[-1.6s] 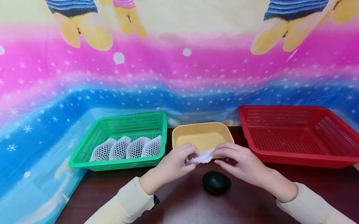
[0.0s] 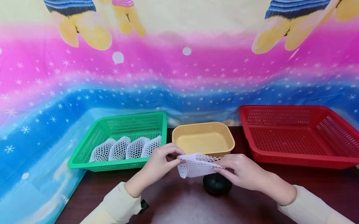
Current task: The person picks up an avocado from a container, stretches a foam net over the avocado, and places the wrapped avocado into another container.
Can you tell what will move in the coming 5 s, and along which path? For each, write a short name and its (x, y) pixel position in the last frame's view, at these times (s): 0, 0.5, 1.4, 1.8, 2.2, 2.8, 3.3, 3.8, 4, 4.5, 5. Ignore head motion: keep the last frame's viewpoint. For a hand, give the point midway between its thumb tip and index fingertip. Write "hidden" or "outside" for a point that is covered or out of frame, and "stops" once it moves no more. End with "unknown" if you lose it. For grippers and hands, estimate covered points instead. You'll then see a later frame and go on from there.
white foam net sleeve: (197, 165) (197, 165) (201, 173) (196, 172) (195, 170) (196, 169) (196, 169) (187, 166) (184, 164) (179, 166) (178, 168)
left hand: (187, 160) (187, 163) (199, 168) (191, 167) (181, 164) (195, 166) (200, 172) (189, 169) (185, 169) (180, 170) (179, 172)
right hand: (215, 172) (214, 169) (210, 179) (209, 179) (214, 177) (211, 177) (210, 181) (211, 173) (213, 173) (220, 178) (217, 183)

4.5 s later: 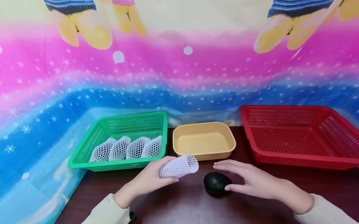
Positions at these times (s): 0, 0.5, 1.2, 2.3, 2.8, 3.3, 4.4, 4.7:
white foam net sleeve: (179, 167) (178, 168) (180, 169) (183, 176) (188, 178) (188, 173) (189, 172) (191, 172)
dark green avocado: (218, 184) (218, 184) (218, 183) (217, 175) (214, 177) (210, 173) (203, 171) (202, 172)
left hand: (181, 171) (180, 173) (181, 172) (183, 179) (190, 181) (192, 175) (197, 173) (199, 172)
right hand: (221, 179) (218, 184) (217, 184) (216, 177) (213, 178) (212, 175) stops

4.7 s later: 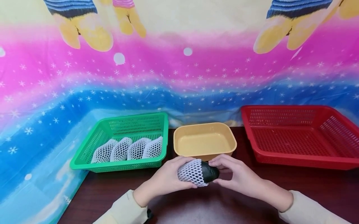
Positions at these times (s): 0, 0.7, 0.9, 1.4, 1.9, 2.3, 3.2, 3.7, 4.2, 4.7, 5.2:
white foam net sleeve: (192, 173) (198, 176) (198, 175) (197, 169) (196, 168) (197, 172) (198, 173) (195, 170) (184, 159) (155, 140) (135, 139)
dark green avocado: (203, 172) (201, 176) (201, 175) (201, 169) (201, 168) (198, 172) (194, 173) (189, 170) (179, 159) (151, 142) (132, 141)
left hand: (200, 173) (205, 177) (205, 177) (196, 170) (196, 168) (198, 173) (199, 174) (195, 170) (184, 160) (156, 141) (136, 139)
right hand: (214, 175) (211, 180) (212, 177) (216, 170) (219, 169) (218, 174) (215, 176) (209, 171) (209, 167) (216, 159) (226, 158)

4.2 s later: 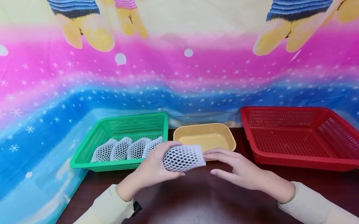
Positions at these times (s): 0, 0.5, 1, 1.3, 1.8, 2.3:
white foam net sleeve: (184, 158) (156, 139) (135, 139) (129, 139) (125, 140) hidden
dark green avocado: (179, 159) (151, 141) (133, 140) (126, 141) (123, 142) hidden
left hand: (184, 159) (157, 141) (137, 139) (130, 139) (126, 141) unknown
right hand: (209, 166) (216, 158) (225, 158) (230, 159) (234, 160) unknown

